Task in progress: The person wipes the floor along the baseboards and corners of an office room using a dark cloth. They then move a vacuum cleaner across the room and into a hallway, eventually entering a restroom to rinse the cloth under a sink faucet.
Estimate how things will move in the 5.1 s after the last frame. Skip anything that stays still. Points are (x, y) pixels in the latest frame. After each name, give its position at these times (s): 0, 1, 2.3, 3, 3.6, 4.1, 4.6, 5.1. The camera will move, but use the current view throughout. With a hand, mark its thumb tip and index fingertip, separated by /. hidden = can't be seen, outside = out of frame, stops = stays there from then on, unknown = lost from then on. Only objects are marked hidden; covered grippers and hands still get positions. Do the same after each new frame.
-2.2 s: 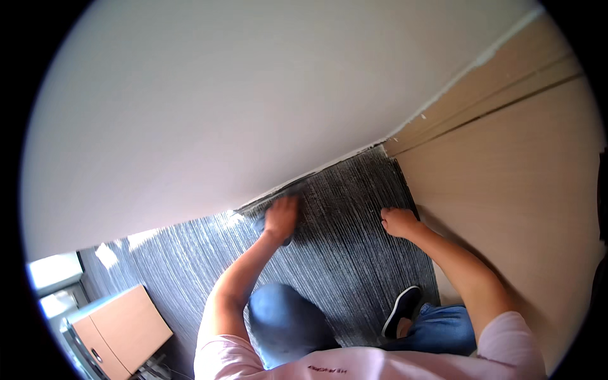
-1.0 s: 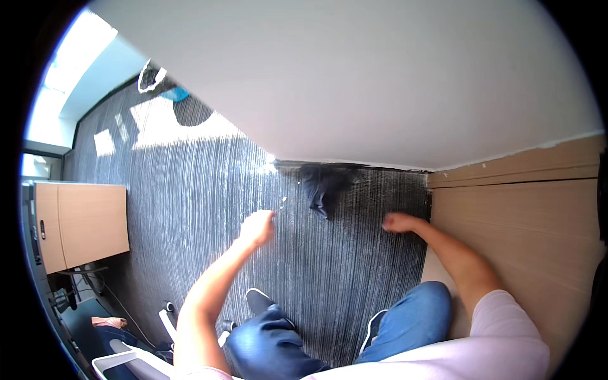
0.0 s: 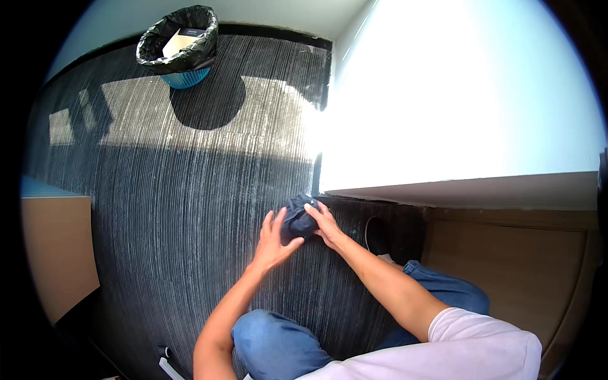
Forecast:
dark blue-gray cloth: (298, 218) (312, 97) (295, 180) (289, 210) (352, 224) (343, 212) (406, 233) (374, 233)
left hand: (296, 241)/(280, 210) (318, 115)/(317, 109) (306, 200)/(307, 176) (219, 233)/(214, 224) (218, 273)/(210, 270) (215, 275)/(206, 272) (213, 275)/(202, 269) (214, 274)/(201, 267)
right hand: (309, 207)/(316, 202) (509, 231)/(513, 204) (494, 251)/(493, 232) (290, 229)/(272, 215) (354, 233)/(344, 213) (358, 226)/(338, 215) (403, 236)/(416, 219) (369, 242)/(375, 223)

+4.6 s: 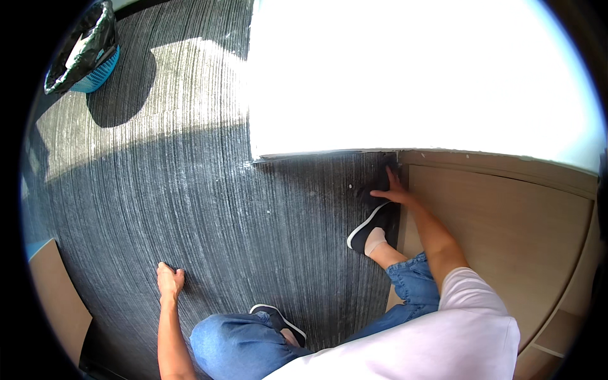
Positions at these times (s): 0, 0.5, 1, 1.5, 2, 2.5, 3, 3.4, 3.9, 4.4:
dark blue-gray cloth: (378, 184) (339, 190) (337, 206) (365, 185) (362, 187) (309, 190) (267, 212) (184, 99) outside (263, 8)
left hand: (178, 272)/(166, 269) (178, 271)/(164, 267) (178, 270)/(165, 266) (178, 269)/(165, 265) (178, 271)/(165, 267) (180, 267)/(165, 264) (187, 259)/(173, 257) (187, 261)/(177, 258) (148, 269)/(145, 266) (153, 257)/(145, 260)
right hand: (375, 188)/(389, 166) (334, 201)/(338, 178) (343, 194)/(344, 183) (372, 177)/(372, 168) (359, 191)/(366, 165) (304, 205)/(303, 185) (266, 196)/(260, 187) (181, 75)/(173, 68) outside (248, 1)/outside

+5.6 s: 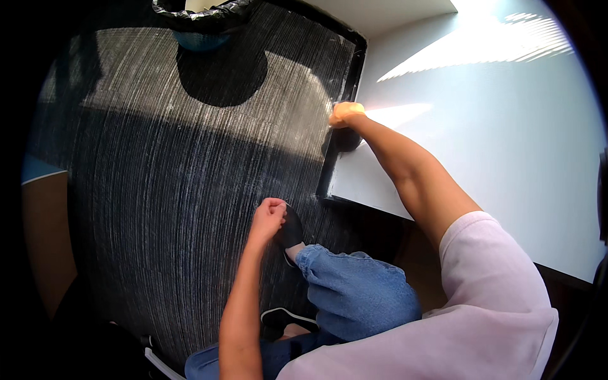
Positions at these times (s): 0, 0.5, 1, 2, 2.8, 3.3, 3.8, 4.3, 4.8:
dark blue-gray cloth: (346, 135) (332, 164) (327, 180) (311, 175) (306, 188) (306, 200) (327, 206) (323, 210) (291, 173)
left hand: (278, 205)/(275, 203) (342, 177)/(322, 168) (313, 182)/(316, 184) (296, 181)/(306, 187) (309, 182)/(312, 188) (312, 193)/(308, 192) (327, 189)/(335, 198) (320, 196)/(323, 199) (289, 159)/(289, 162)
right hand: (335, 117)/(337, 115) (326, 151)/(329, 147) (313, 166)/(325, 163) (301, 186)/(318, 180) (300, 207)/(311, 195) (319, 227)/(325, 203) (352, 219)/(352, 215) (346, 222)/(342, 217) (339, 237)/(339, 235)

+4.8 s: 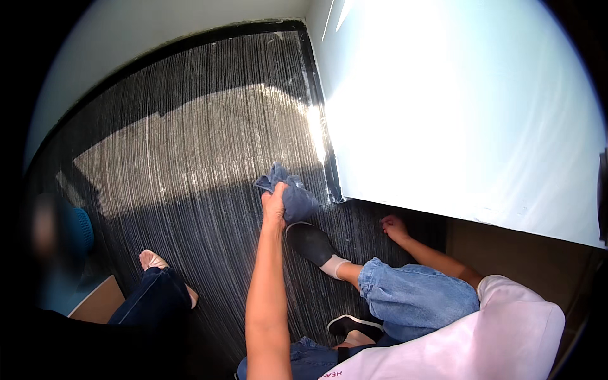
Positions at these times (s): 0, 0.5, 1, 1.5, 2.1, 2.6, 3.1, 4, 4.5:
dark blue-gray cloth: (292, 194) (275, 70) (307, 144) (280, 216) (260, 218) (236, 195) (283, 41) (297, 69) (314, 166)
left hand: (283, 183)/(286, 184) (287, 70)/(282, 81) (314, 148)/(305, 148) (265, 210)/(272, 202) (253, 216)/(252, 211) (240, 221)/(235, 217) (231, 226)/(232, 245) (231, 219)/(231, 239) (218, 266)/(223, 263)
right hand: (380, 225)/(379, 222) (372, 239)/(378, 233) (376, 233)/(382, 227) (313, 198)/(293, 218) (238, 224)/(238, 202) (220, 195)/(211, 192) (277, 50)/(280, 36) (292, 72)/(299, 62) (307, 168)/(316, 155)

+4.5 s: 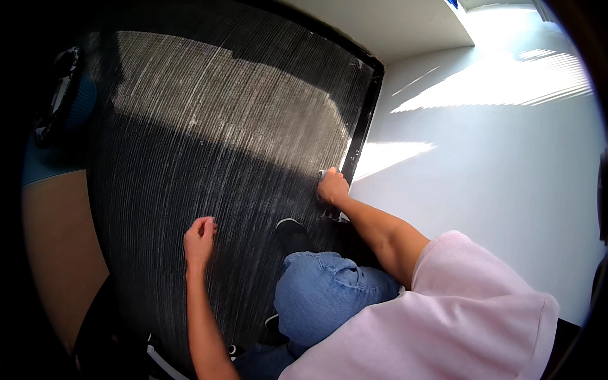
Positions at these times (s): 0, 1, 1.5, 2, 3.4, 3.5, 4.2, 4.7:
dark blue-gray cloth: (328, 182) (320, 187) (327, 189) (316, 191) (366, 235) (373, 238) outside hidden
left hand: (209, 220)/(212, 219) (209, 360)/(207, 357) outside outside outside outside outside outside
right hand: (322, 181)/(333, 175) (316, 193)/(325, 178) (323, 191)/(328, 176) (315, 196)/(319, 181) (362, 238)/(356, 229) (371, 240)/(366, 230) outside unknown

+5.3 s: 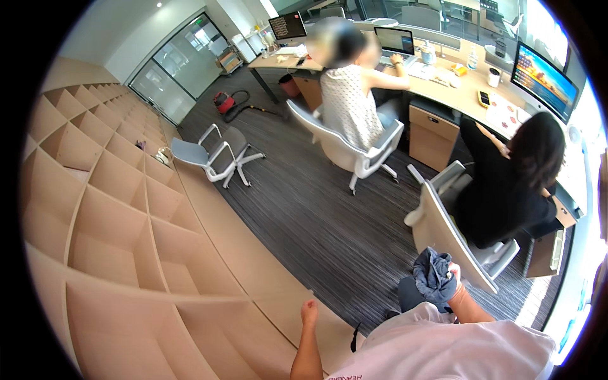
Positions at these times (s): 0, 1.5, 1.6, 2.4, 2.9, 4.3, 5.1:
dark blue-gray cloth: (434, 275) (253, 75) (246, 74) (236, 71) (229, 82) (222, 96) (215, 92)
left hand: (314, 303)/(313, 303) (230, 156)/(231, 158) (228, 159)/(229, 161) (210, 105)/(211, 106) (216, 99)/(216, 101) (219, 96)/(221, 92) (217, 97)/(219, 98)
right hand: (445, 267)/(433, 267) (256, 71)/(253, 74) (249, 70)/(246, 73) (238, 69)/(236, 70) (230, 79)/(230, 81) (224, 94)/(225, 96) (217, 90)/(217, 92)

